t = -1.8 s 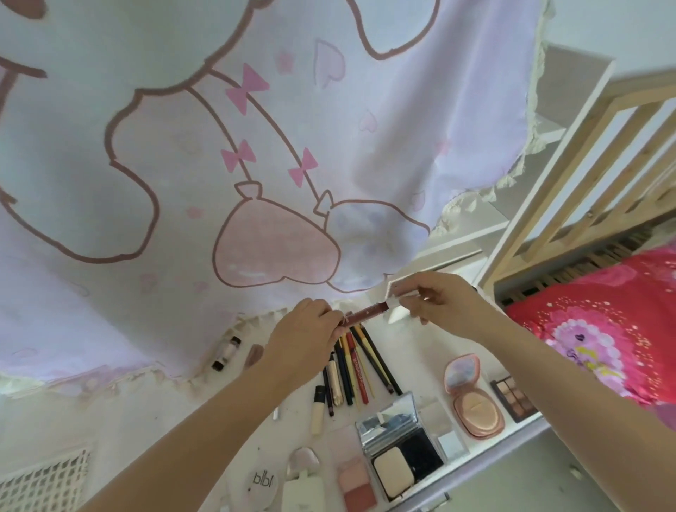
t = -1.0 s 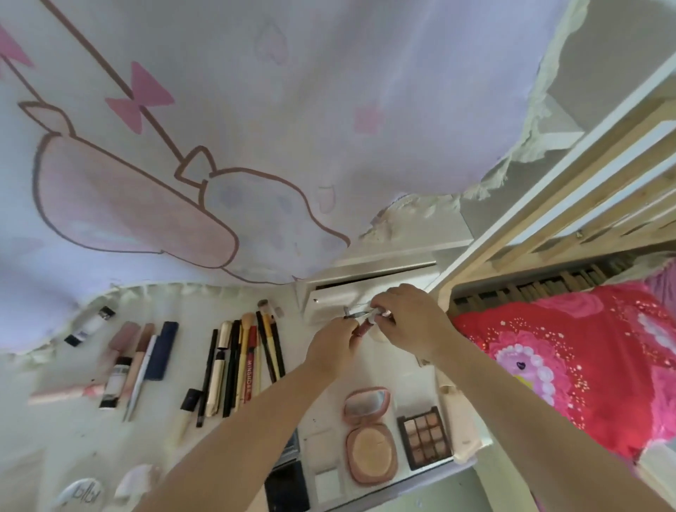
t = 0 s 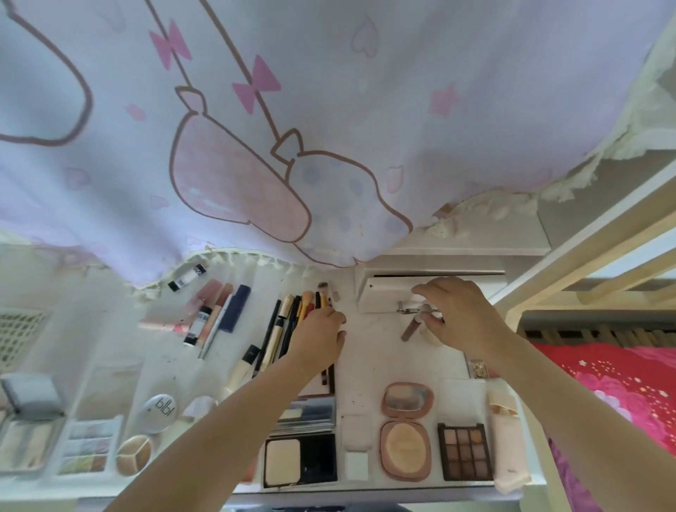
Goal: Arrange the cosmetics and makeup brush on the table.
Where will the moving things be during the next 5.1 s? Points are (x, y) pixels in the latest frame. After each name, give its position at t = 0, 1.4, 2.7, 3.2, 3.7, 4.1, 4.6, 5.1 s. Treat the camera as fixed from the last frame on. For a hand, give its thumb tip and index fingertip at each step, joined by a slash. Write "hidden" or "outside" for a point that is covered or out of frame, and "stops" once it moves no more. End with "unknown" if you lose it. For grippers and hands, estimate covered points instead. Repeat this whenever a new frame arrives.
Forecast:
small beige concealer with black cap: (242, 368) (237, 369) (113, 242) (133, 253) (181, 295) (220, 330) (280, 367) (372, 359)
left hand: (344, 323)/(345, 312) (186, 350)/(198, 333) (86, 224)/(121, 219) (139, 284)/(118, 253) (178, 317)/(158, 290) (204, 341)/(188, 320) (254, 390)/(250, 367) (361, 356)/(365, 347)
right hand: (415, 310)/(406, 285) (248, 355)/(244, 342) (160, 223)/(146, 264) (145, 238)/(118, 287) (189, 314)/(152, 286) (224, 337)/(222, 304) (299, 368)/(284, 370) (389, 365)/(382, 348)

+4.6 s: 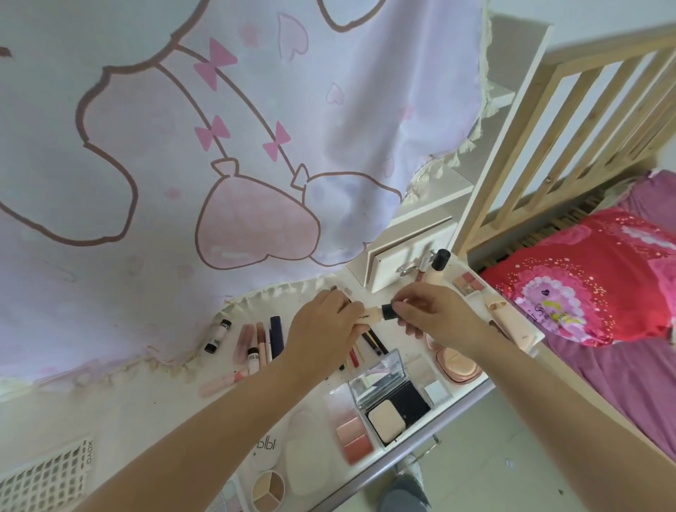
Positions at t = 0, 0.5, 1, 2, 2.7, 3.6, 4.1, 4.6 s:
small beige concealer with black cap: (376, 314) (411, 303) (434, 297) stops
navy rectangular cosmetic tube: (277, 336) (277, 336) (277, 336) (277, 336) (278, 343) (271, 378) (288, 383) (372, 336)
left hand: (363, 345)/(356, 326) (402, 306)/(399, 302) (432, 303)/(426, 307) (288, 345)/(283, 341) (205, 392)/(206, 379) (271, 379)/(261, 385) (280, 392)/(279, 377) (358, 338)/(364, 326)
right hand: (390, 305)/(386, 306) (427, 295)/(416, 288) (440, 291)/(436, 285) (353, 334)/(345, 325) (268, 325)/(275, 326) (277, 365)/(281, 370) (299, 373)/(299, 376) (383, 331)/(374, 323)

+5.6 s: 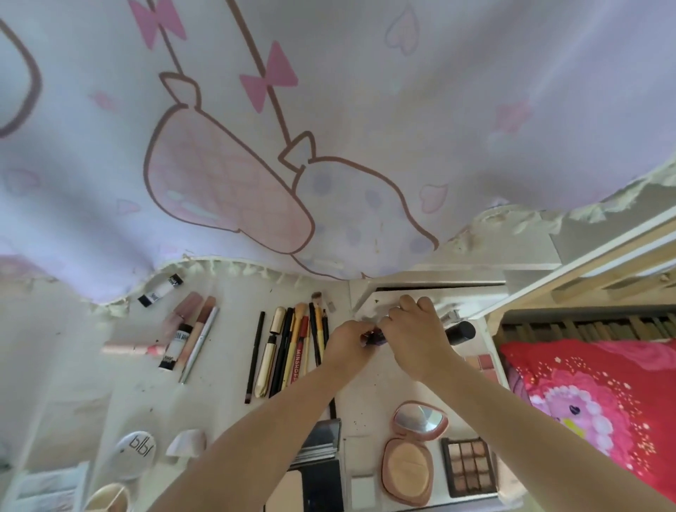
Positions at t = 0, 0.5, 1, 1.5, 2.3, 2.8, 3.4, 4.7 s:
slim silver-white makeup pen: (200, 344) (200, 344) (200, 344) (200, 344) (201, 348) (126, 294) outside outside
pale pink tube with black ends: (175, 346) (175, 346) (175, 346) (180, 334) (217, 390) stops
slim light pink cosmetic tube: (133, 349) (133, 349) (133, 349) (133, 349) (116, 326) (127, 334) (139, 342) (139, 342)
left hand: (370, 342)/(374, 345) (357, 349)/(360, 325) (348, 349)/(351, 326) (175, 362)/(186, 340) (108, 365)/(125, 341) (103, 319)/(124, 290) outside outside
right hand: (396, 328)/(385, 320) (396, 379)/(381, 347) (415, 378)/(402, 355) (274, 355)/(273, 338) (192, 364)/(195, 366) (128, 262)/(121, 288) outside unknown

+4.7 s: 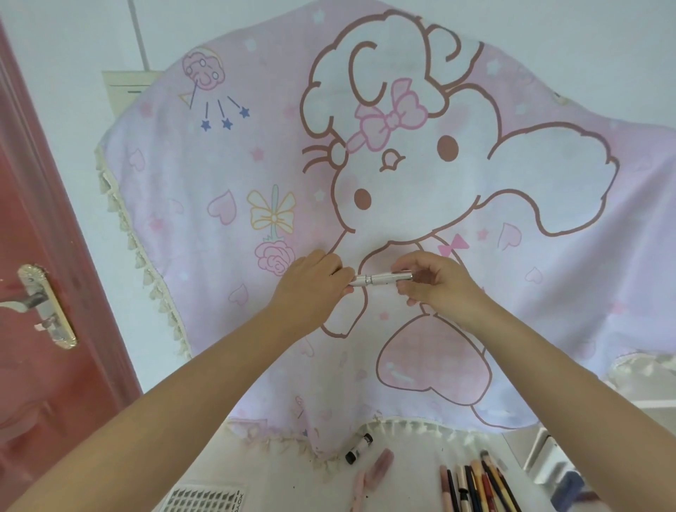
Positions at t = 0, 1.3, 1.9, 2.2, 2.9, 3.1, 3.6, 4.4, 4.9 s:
slim silver-white makeup pen: (378, 279) (465, 343) (565, 498) (502, 493) (423, 498) (425, 495) (435, 505) (424, 504) (424, 504)
peach tube with brown cap: (446, 490) (446, 490) (446, 490) (446, 490) (446, 490) (446, 490) (446, 490) (452, 482) (451, 472)
left hand: (339, 304)/(336, 293) (420, 361)/(418, 349) (541, 504)/outside outside outside outside outside outside/(372, 508) (431, 508)/(421, 492)
right hand: (392, 281)/(389, 269) (491, 356)/(486, 343) (603, 492)/(582, 486) (518, 476)/(502, 462) (462, 486)/(450, 485) (464, 487)/(451, 485) (450, 482)/(434, 462) (454, 469)/(448, 474) (451, 474)/(447, 485)

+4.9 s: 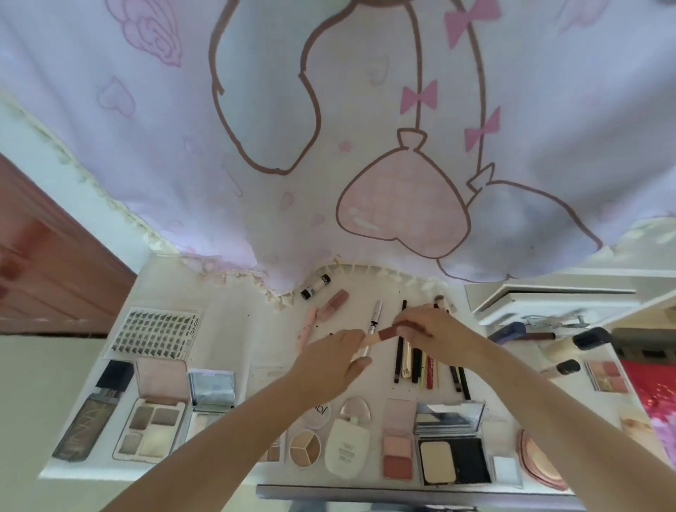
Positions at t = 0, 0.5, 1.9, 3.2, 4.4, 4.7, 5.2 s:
peach tube with brown cap: (387, 334) (391, 350) (428, 327) (539, 350) stops
left hand: (367, 349)/(363, 333) (368, 332)/(348, 366) (407, 329)/(395, 323) (474, 359)/(468, 347) (379, 341)/(375, 319) (307, 356)/(304, 333) (298, 336)/(303, 330)
right hand: (394, 324)/(388, 332) (426, 317)/(433, 371) (470, 332)/(474, 306) (562, 337)/(558, 336) (432, 326)/(426, 312) (347, 349)/(334, 335) (320, 345)/(322, 336)

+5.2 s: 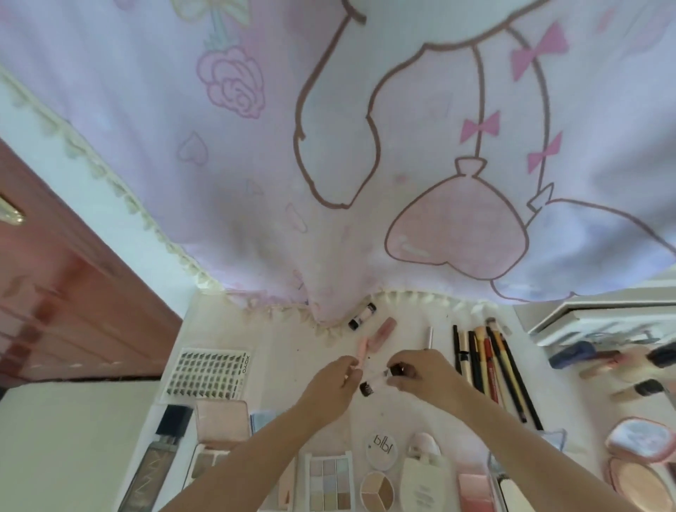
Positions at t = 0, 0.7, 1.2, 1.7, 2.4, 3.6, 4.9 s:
pale pink tube with black ends: (381, 379) (431, 289) (436, 247) (429, 188) (439, 189) (602, 389) (599, 389)
left hand: (360, 368)/(362, 361) (426, 260)/(420, 287) (416, 263)/(423, 241) (404, 193)/(408, 162) (380, 226)/(380, 205) (577, 392)/(568, 392) (354, 360)/(343, 351)
right hand: (384, 376)/(383, 366) (456, 270)/(445, 279) (467, 246)/(451, 225) (451, 181)/(444, 180) (450, 204)/(455, 178) (597, 400)/(609, 393) (401, 342)/(391, 331)

